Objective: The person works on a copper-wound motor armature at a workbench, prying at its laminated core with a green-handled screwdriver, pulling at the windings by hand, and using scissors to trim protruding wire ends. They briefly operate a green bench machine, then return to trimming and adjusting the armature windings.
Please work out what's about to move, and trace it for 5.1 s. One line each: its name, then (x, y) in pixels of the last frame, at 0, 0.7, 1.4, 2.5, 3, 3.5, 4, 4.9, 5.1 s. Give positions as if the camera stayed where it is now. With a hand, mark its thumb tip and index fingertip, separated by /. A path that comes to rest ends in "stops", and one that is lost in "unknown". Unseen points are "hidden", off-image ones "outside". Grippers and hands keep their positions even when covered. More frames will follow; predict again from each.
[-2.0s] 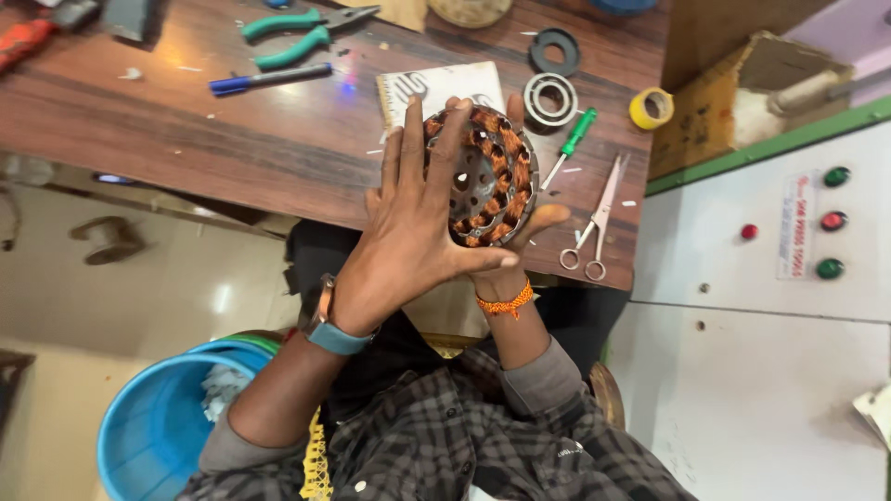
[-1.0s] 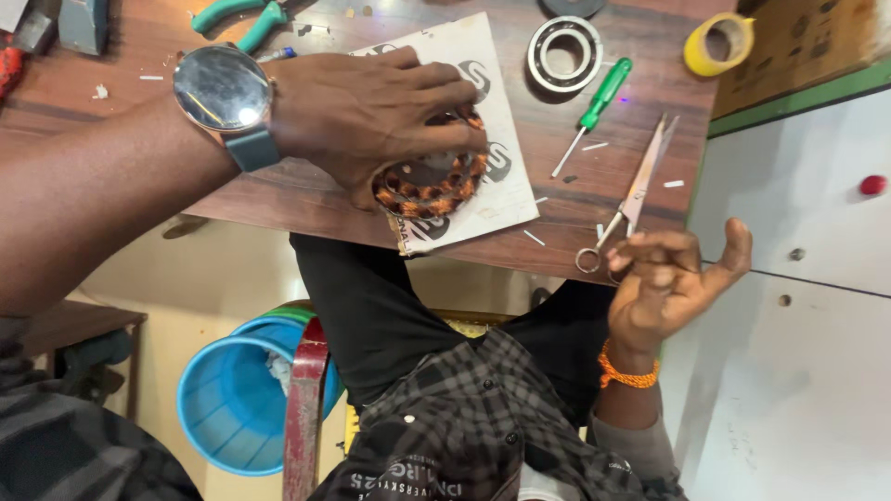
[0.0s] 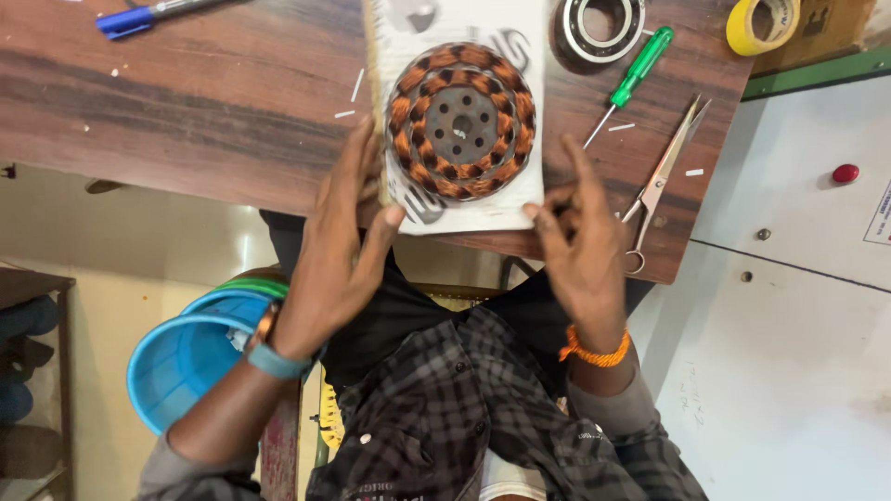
steel scissors: (653, 191) (653, 191) (653, 191) (653, 191) (653, 191) (653, 191) (649, 184) (548, 322) (503, 324)
left hand: (392, 199)/(357, 120) (454, 209)/(456, 174) (476, 249)/(478, 235) (469, 236)/(461, 216) (463, 201)/(461, 183) (490, 193)/(482, 183) (470, 224)/(468, 213) (444, 193)/(423, 138) (441, 205)/(423, 128)
right hand: (526, 208)/(570, 135) (481, 188)/(484, 173) (524, 189)/(527, 183) (486, 214)/(490, 197) (507, 202)/(506, 189) (502, 191)/(499, 181) (610, 192)/(675, 152) (552, 353)/(532, 328) (506, 351)/(481, 321)

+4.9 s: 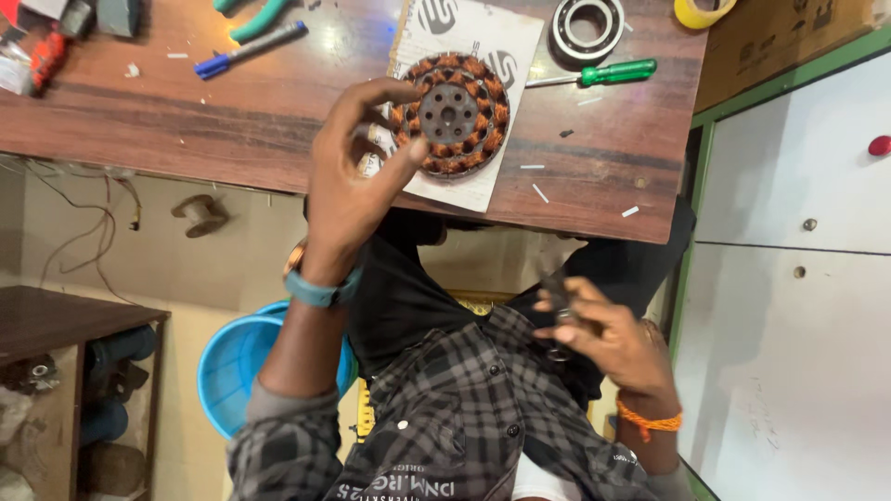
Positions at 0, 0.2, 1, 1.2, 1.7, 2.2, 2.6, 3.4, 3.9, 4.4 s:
steel scissors: (558, 301) (511, 300) (471, 212) (472, 186) (450, 246) (440, 207) (440, 208) (442, 174) (452, 163) (600, 89)
left hand: (421, 146)/(404, 106) (431, 171)/(414, 113) (471, 136)/(459, 133) (447, 116)/(442, 107) (438, 150)/(437, 69) (446, 116)/(439, 102) (454, 121)/(441, 50) (440, 143)/(448, 126) (414, 136)/(418, 116) (353, 236)/(338, 246)
right hand: (562, 329)/(544, 310) (514, 324)/(493, 302) (477, 234)/(445, 204) (478, 213)/(446, 178) (456, 270)/(428, 237) (443, 228)/(413, 195) (444, 228)/(413, 195) (443, 197)/(416, 166) (455, 199)/(441, 153) (566, 131)/(570, 76)

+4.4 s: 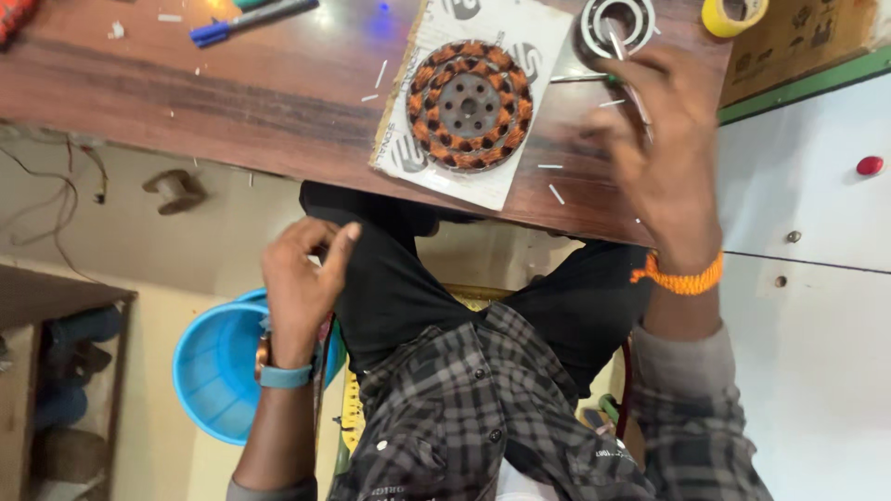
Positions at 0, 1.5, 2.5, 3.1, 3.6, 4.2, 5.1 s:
copper-wound motor armature: (469, 107) (448, 85) (424, 84) (443, 112) stops
steel scissors: (633, 95) (630, 129) stops
left hand: (356, 228)/(340, 237) (444, 104)/(332, 3) (421, 82)/outside (463, 125)/(342, 46) (453, 132)/(330, 53) (459, 132)/(342, 53) (456, 135)/(352, 64)
right hand: (589, 133)/(601, 78) (573, 141)/(632, 90) (522, 170)/(501, 169) (524, 135)/(494, 131) (664, 124)/(632, 121) (494, 123)/(471, 111) (507, 117)/(491, 100)

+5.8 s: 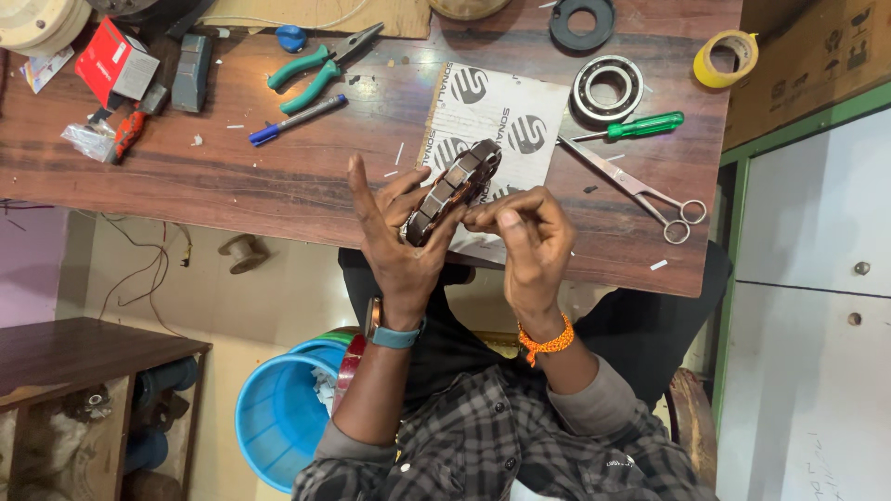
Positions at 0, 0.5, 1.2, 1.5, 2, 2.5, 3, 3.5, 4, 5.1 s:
copper-wound motor armature: (454, 192) (454, 196) (460, 202) (469, 208) (479, 206) (478, 209) (478, 206) (450, 197) (453, 191) (455, 181)
left hand: (462, 208)/(348, 163) (464, 212)/(352, 167) (471, 222)/(368, 172) (483, 237)/(413, 169) (472, 202)/(463, 164) (473, 196)/(470, 181) (428, 155)/(439, 149) (458, 248)/(369, 220) (448, 218)/(366, 187) (452, 192)/(358, 143)
right hand: (508, 209)/(502, 212) (500, 203)/(494, 207) (493, 203)/(492, 208) (503, 209)/(501, 215) (516, 200)/(511, 206) (513, 203)/(510, 207) (551, 194)/(520, 206) (516, 201)/(490, 194) (524, 185)/(540, 157) (575, 171)/(569, 161)

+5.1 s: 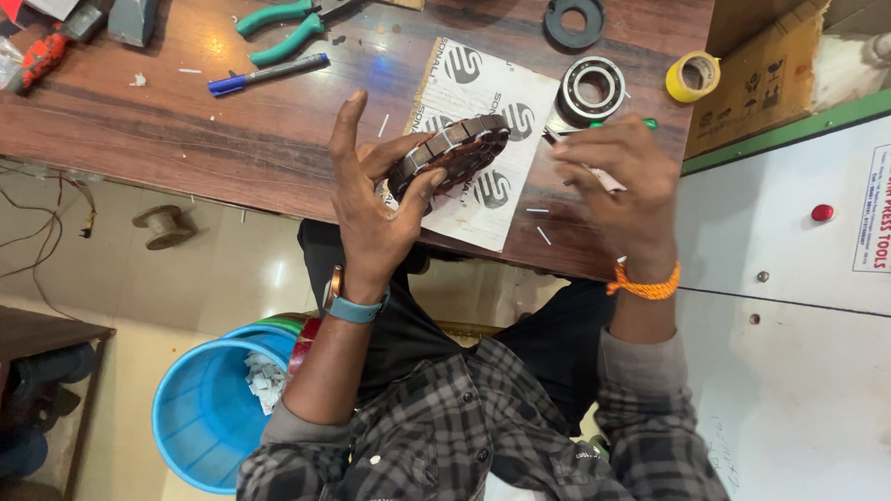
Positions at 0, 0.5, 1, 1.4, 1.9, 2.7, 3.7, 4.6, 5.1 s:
copper-wound motor armature: (450, 157) (450, 152) (444, 146) (445, 147) (452, 146) (458, 157) (469, 151) (462, 141) (442, 130)
left hand: (442, 170)/(354, 103) (446, 162)/(356, 85) (437, 146)/(344, 78) (445, 149)/(351, 82) (456, 150)/(361, 81) (468, 169)/(374, 94) (466, 172)/(475, 132) (452, 154)/(448, 150) (441, 140)/(364, 59)
right hand: (564, 161)/(562, 149) (499, 160)/(500, 151) (495, 153)/(498, 147) (492, 148)/(496, 145) (486, 154)/(492, 154) (487, 155)/(496, 156) (528, 170)/(521, 168) (466, 160)/(472, 147) (494, 139)/(495, 138)

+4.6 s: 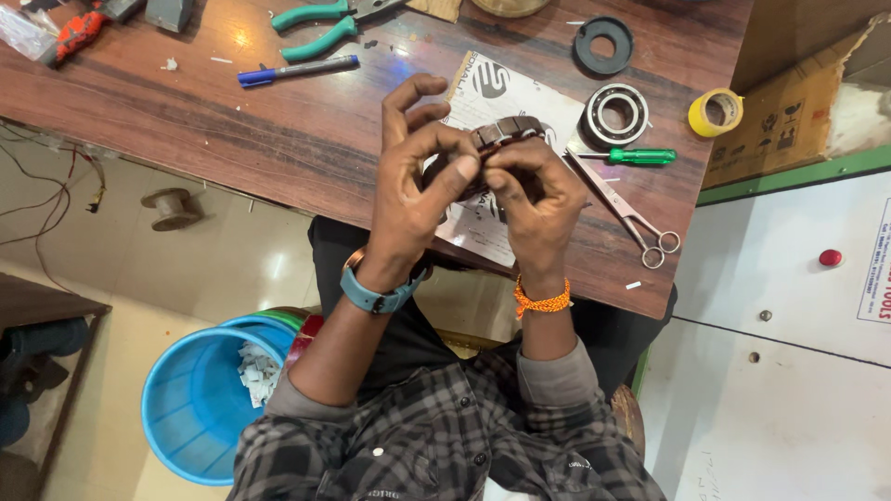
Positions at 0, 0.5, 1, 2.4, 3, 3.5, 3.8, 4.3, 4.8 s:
copper-wound motor armature: (486, 156) (466, 143) (482, 151) (493, 149) (490, 150) (493, 156) (491, 151) stops
left hand: (475, 168)/(470, 163) (464, 153)/(397, 67) (488, 164)/(480, 126) (468, 133)/(467, 125) (470, 160)/(471, 112) (516, 179)/(499, 145) (503, 145)/(498, 131) (484, 127)/(479, 119) (488, 143)/(451, 68)
right hand: (488, 175)/(494, 163) (517, 157)/(517, 156) (511, 159)/(517, 154) (555, 154)/(543, 152) (504, 161)/(513, 145) (517, 150)/(523, 143) (509, 147)/(513, 137) (505, 146)/(513, 133) (527, 149)/(528, 150)

